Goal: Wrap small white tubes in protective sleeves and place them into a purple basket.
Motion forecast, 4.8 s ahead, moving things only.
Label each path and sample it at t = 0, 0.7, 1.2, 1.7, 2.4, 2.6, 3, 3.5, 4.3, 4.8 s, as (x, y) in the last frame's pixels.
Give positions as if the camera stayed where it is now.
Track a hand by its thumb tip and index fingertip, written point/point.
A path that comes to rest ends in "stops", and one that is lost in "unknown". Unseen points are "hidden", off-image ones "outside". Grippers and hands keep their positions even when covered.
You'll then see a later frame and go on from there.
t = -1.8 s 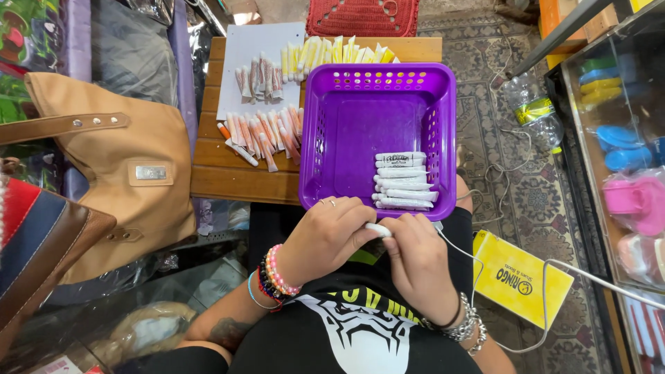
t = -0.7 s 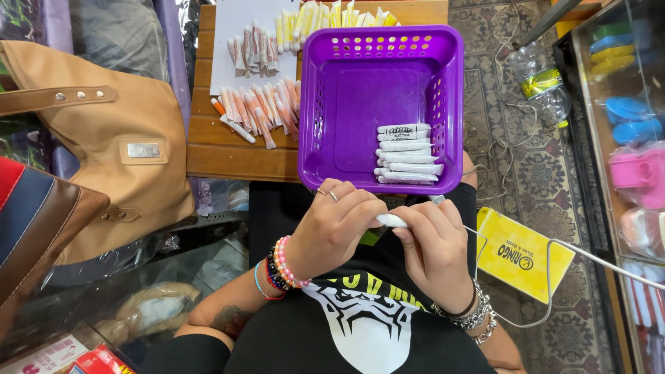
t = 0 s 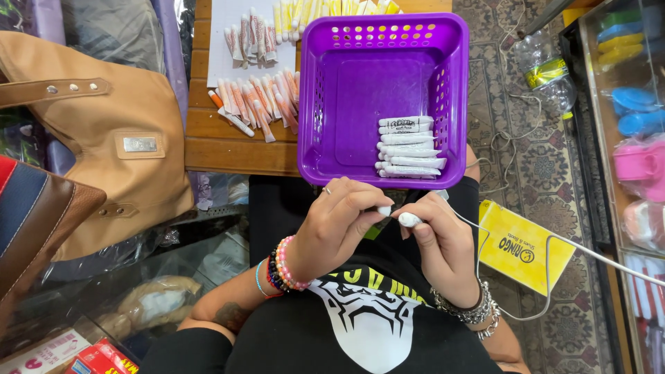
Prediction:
white tube in a sleeve: (409, 220) (417, 224) (410, 221) (418, 217) (406, 226) (407, 225) (404, 230) (400, 230) (403, 233) (391, 212)
left hand: (383, 211)/(389, 205) (380, 214)/(387, 206) (384, 215)/(396, 208) (381, 213)/(391, 206) (377, 217)/(388, 214) (377, 223)/(388, 221) (370, 227)/(381, 223) (371, 232)/(382, 230) (371, 217)/(383, 213) (378, 207)/(386, 200)
right hand: (422, 220)/(393, 215) (421, 224)/(408, 229) (418, 221)/(399, 227) (425, 217)/(403, 222) (400, 234)/(394, 224) (399, 234)/(395, 221) (397, 236)/(394, 224) (396, 235)/(392, 221) (396, 237)/(396, 217) (388, 217)/(389, 200)

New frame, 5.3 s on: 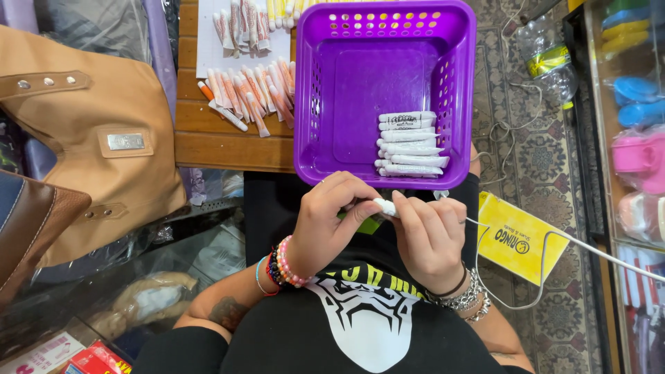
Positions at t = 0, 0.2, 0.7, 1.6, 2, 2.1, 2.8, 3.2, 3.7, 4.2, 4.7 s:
white tube in a sleeve: (389, 208) (395, 212) (389, 203) (403, 200) (407, 193) (409, 193) (407, 134) (403, 127) stops
white tube in a sleeve: (229, 116) (229, 116) (229, 116) (229, 116) (229, 116) (229, 116) (229, 116) (229, 116) (227, 114) (221, 121) (326, 163)
left hand: (380, 198)/(381, 199) (384, 203)/(385, 202) (382, 194)/(383, 192) (378, 189)/(381, 184) (375, 181)/(378, 178) (378, 182)/(381, 179) (377, 135)/(378, 131) (385, 131)/(381, 113) (231, 113)/(226, 126) (236, 129)/(228, 138) (307, 178)/(304, 166)
right hand: (389, 204)/(394, 194) (385, 214)/(380, 202) (391, 203)/(395, 184) (441, 206)/(422, 228) (432, 209)/(439, 191) (441, 206)/(443, 190) (465, 166)/(470, 152) (462, 168)/(463, 163) (492, 163)/(514, 146) (558, 172)/(561, 164) (401, 194)/(414, 152)

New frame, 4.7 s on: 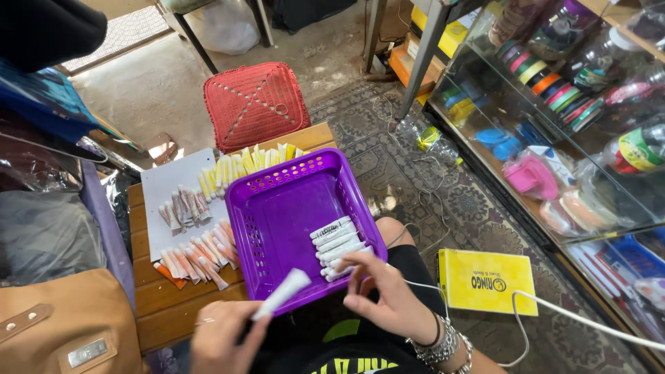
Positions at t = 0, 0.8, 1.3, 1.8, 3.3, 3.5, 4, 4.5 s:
white tube in a sleeve: (281, 294) (338, 318) (341, 307) (346, 312) (355, 321) (348, 321) (356, 311) (347, 300)
left hand: (268, 315)/(263, 305) (320, 315)/(320, 321) (326, 308)/(329, 305) (318, 308)/(323, 306) (335, 322)/(338, 314) (335, 318)/(336, 313) (337, 305)/(337, 302) (337, 292)/(338, 290)
right hand: (343, 298)/(339, 260) (332, 330)/(336, 331) (345, 311)/(333, 309) (340, 316)/(332, 308) (354, 317)/(352, 305) (354, 314)/(349, 307) (347, 313)/(338, 310) (347, 303)/(344, 288)

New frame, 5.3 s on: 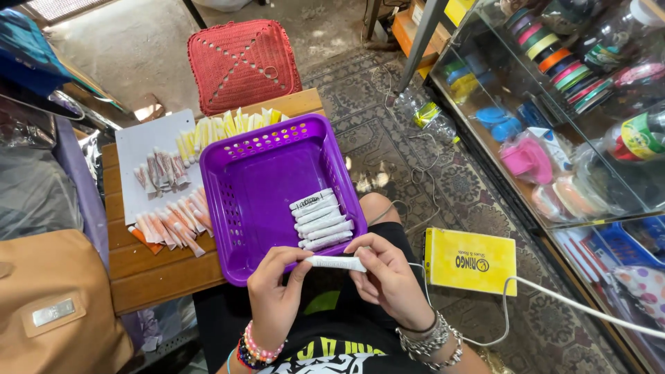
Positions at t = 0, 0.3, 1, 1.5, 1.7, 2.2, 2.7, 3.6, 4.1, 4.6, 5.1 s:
white tube in a sleeve: (337, 263) (331, 258) (325, 232) (318, 214) stops
orange tube in a sleeve: (190, 241) (190, 241) (190, 241) (190, 241) (190, 241) (184, 237) (188, 248) (289, 320) (288, 279) (292, 273) (308, 290)
left hand: (308, 258)/(309, 255) (301, 255)/(306, 250) (302, 237)/(301, 234) (304, 225)/(298, 216) (289, 254)/(276, 239) (191, 250)/(191, 252) (200, 257)/(202, 257) (273, 318)/(290, 306) (282, 273)/(276, 269) (278, 276)/(276, 265) (289, 294)/(289, 283)
right hand: (358, 251)/(347, 253) (352, 265)/(345, 250) (358, 236)/(353, 229) (366, 230)/(368, 224) (360, 231)/(376, 200) (377, 233)/(380, 218) (348, 237)/(337, 233) (299, 309)/(289, 324) (291, 284)/(286, 282) (302, 275)/(294, 268) (302, 287)/(298, 286)

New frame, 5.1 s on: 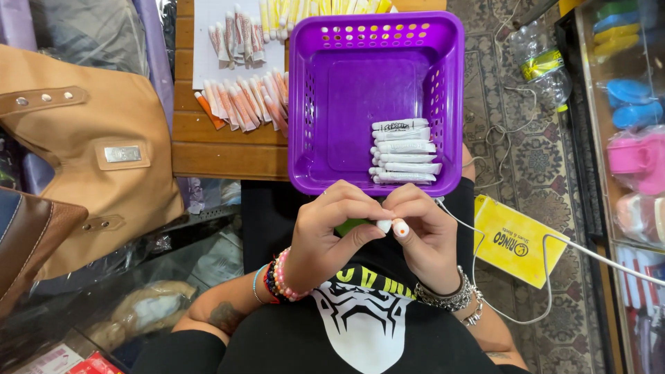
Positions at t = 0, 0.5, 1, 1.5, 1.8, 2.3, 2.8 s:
orange tube in a sleeve: (401, 229) (393, 219) (382, 215) (376, 207) (373, 206) (378, 130) (398, 111)
left hand: (386, 227)/(388, 215) (377, 220)/(380, 209) (378, 207)/(375, 202) (372, 200)/(383, 188) (368, 188)/(357, 206) (356, 115)/(346, 137) (370, 101)/(371, 106)
right hand: (393, 223)/(385, 219) (391, 224)/(389, 208) (379, 219)/(382, 200) (388, 216)/(373, 206) (374, 215)/(373, 193) (430, 189)/(459, 153) (491, 178)/(484, 177)

